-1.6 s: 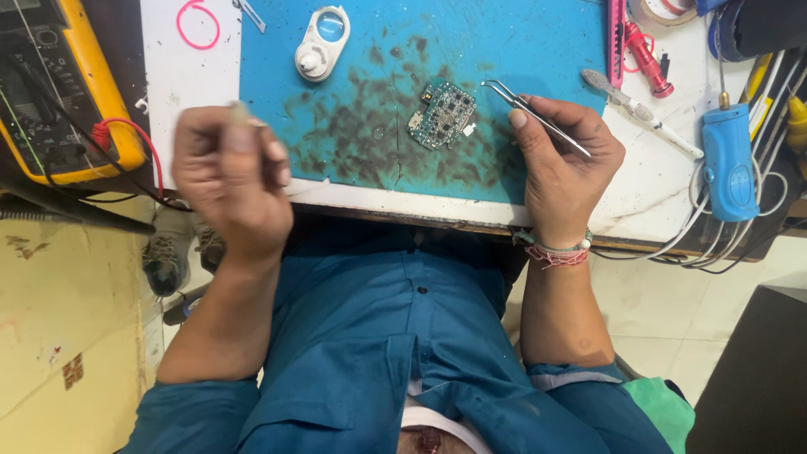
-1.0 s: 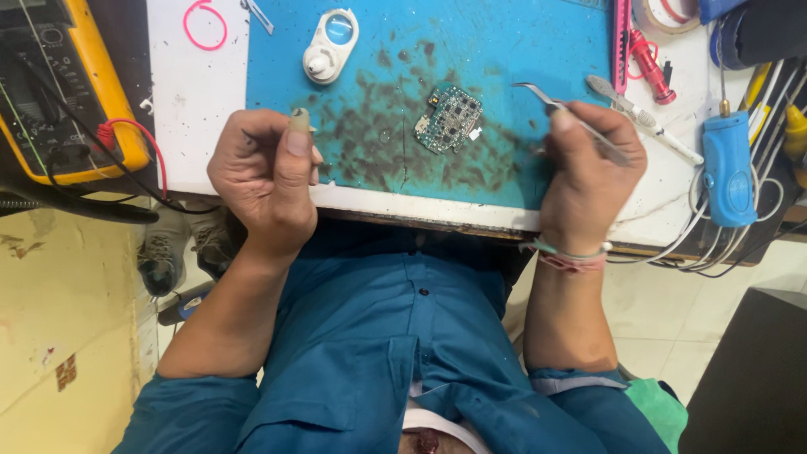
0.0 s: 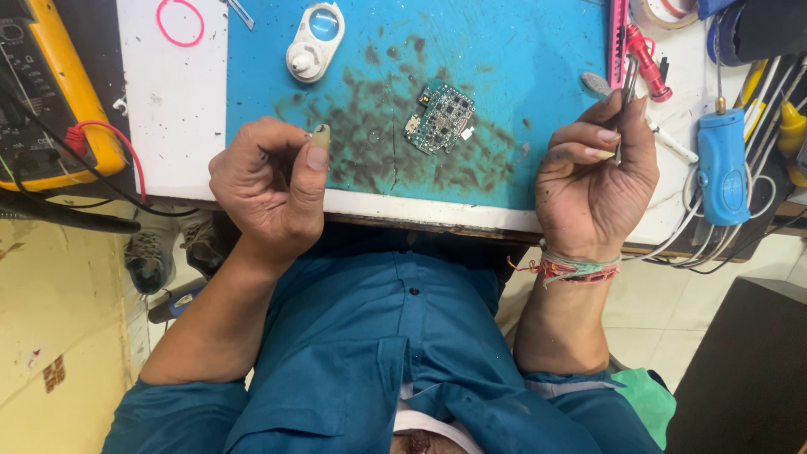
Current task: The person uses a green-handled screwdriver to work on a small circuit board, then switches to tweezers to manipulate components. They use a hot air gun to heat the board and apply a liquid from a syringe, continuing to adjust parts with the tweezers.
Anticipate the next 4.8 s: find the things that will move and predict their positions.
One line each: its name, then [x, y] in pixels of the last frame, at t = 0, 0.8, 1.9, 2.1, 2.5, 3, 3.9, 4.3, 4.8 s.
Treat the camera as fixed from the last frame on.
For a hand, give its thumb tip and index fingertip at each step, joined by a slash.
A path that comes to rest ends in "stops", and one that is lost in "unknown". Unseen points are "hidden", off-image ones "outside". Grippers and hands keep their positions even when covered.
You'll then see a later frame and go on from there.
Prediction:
curved metal tweezers: [625, 107] [574, 122] [546, 130] [546, 129] [548, 128] [547, 128] [535, 147] [494, 188] [570, 140]
left hand: [317, 144]/[309, 147] [325, 146]/[314, 150] [331, 148]/[320, 157] [332, 148]/[321, 157] [334, 149]/[323, 157] [335, 149]/[324, 158] [391, 161]/[374, 139] [431, 155]/[424, 137] unknown
right hand: [646, 108]/[628, 112] [561, 115]/[573, 111] [528, 122]/[546, 115] [527, 120]/[542, 115] [524, 119]/[541, 114] [525, 118]/[542, 112] [513, 136]/[533, 123] [480, 185]/[499, 176] [549, 133]/[566, 115]

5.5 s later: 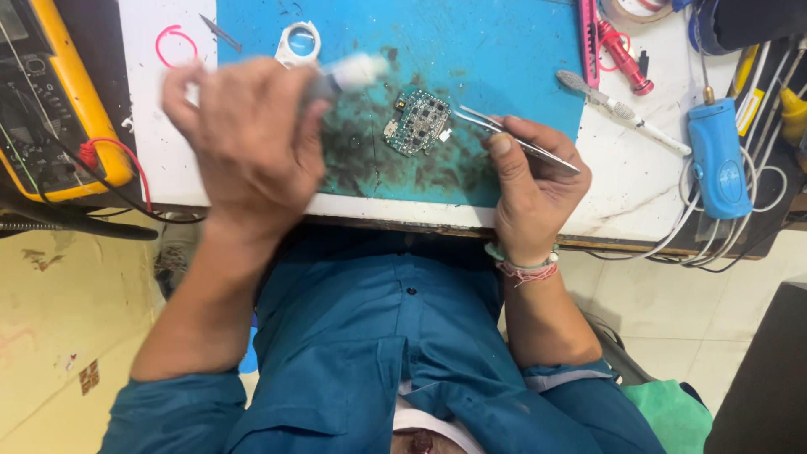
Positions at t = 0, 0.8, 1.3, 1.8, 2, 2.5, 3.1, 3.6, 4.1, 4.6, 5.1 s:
curved metal tweezers: [517, 139] [486, 137] [500, 137] [498, 141] [490, 151] [483, 156] [478, 161] [492, 150] [517, 169] [464, 171] [454, 176]
small green circuit board: [417, 122] [417, 122] [417, 122] [413, 126] [415, 128] [420, 129] [422, 127] [416, 128] [406, 129] stops
clear plastic syringe: [315, 86] [349, 121] [313, 79] [276, 70] stops
white magnifier loupe: [295, 53] [295, 53] [289, 55] [255, 38] stops
left hand: [306, 102]/[298, 77] [344, 135]/[340, 110] [310, 105]/[303, 76] [390, 161]/[371, 126] [400, 169]/[378, 130] [403, 169]/[380, 132] [403, 168]/[382, 133] [417, 168]/[368, 104] [397, 168]/[367, 115] [396, 170]/[364, 123] [397, 170]/[366, 126]
right hand: [500, 138]/[512, 122] [469, 140]/[478, 125] [488, 139]/[496, 124] [482, 146]/[490, 129] [473, 152]/[482, 136] [465, 154]/[476, 139] [462, 154]/[468, 145] [479, 152]/[489, 132] [504, 157]/[522, 137] [453, 165]/[457, 151] [438, 166]/[441, 154]

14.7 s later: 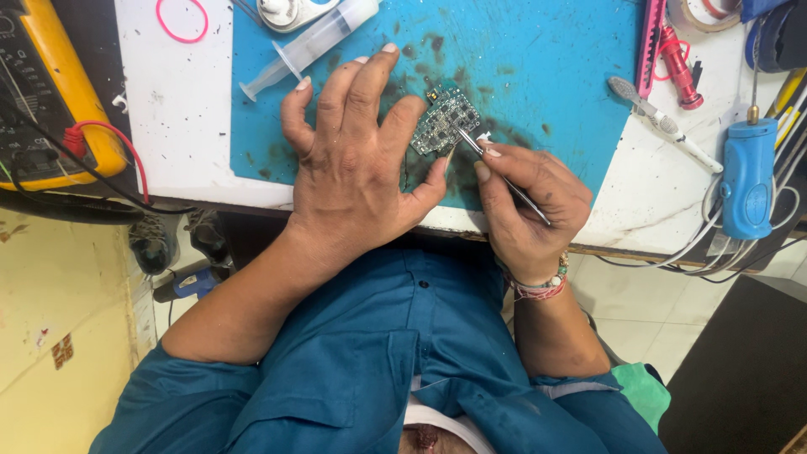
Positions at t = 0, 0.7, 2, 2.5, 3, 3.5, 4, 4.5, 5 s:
curved metal tweezers: [502, 175] [502, 176] [503, 175] [502, 175] [503, 175] [500, 174] [500, 171] [512, 164] [529, 164]
left hand: [437, 164]/[407, 110] [438, 163]/[408, 111] [436, 163]/[408, 110] [437, 163]/[408, 110] [437, 162]/[409, 108] [437, 162]/[407, 108] [437, 161]/[408, 107] [441, 157]/[405, 108] [436, 170]/[446, 70]
right hand: [483, 164]/[489, 155] [483, 166]/[490, 155] [483, 164]/[489, 153] [482, 164]/[488, 153] [482, 164]/[489, 153] [482, 165]/[488, 154] [483, 163]/[491, 151] [494, 156]/[506, 141] [511, 156]/[530, 133]

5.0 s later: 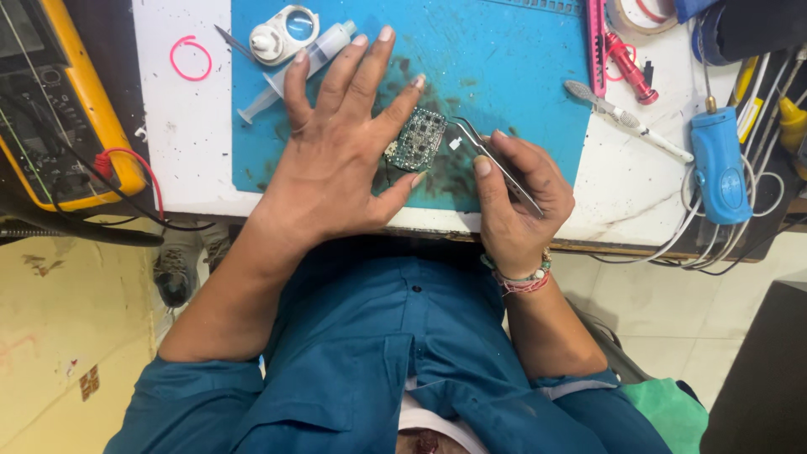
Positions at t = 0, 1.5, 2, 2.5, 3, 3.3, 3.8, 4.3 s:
curved metal tweezers: [499, 166] [469, 174] [469, 175] [471, 175] [469, 175] stops
left hand: [416, 178]/[414, 89] [415, 172]/[392, 115] [415, 173]/[392, 116] [414, 174]/[391, 117] [414, 173]/[391, 116] [414, 174]/[391, 117] [415, 173]/[394, 101] [421, 177]/[378, 77]
right hand: [483, 161]/[497, 139] [452, 167]/[457, 153] [452, 167]/[456, 155] stops

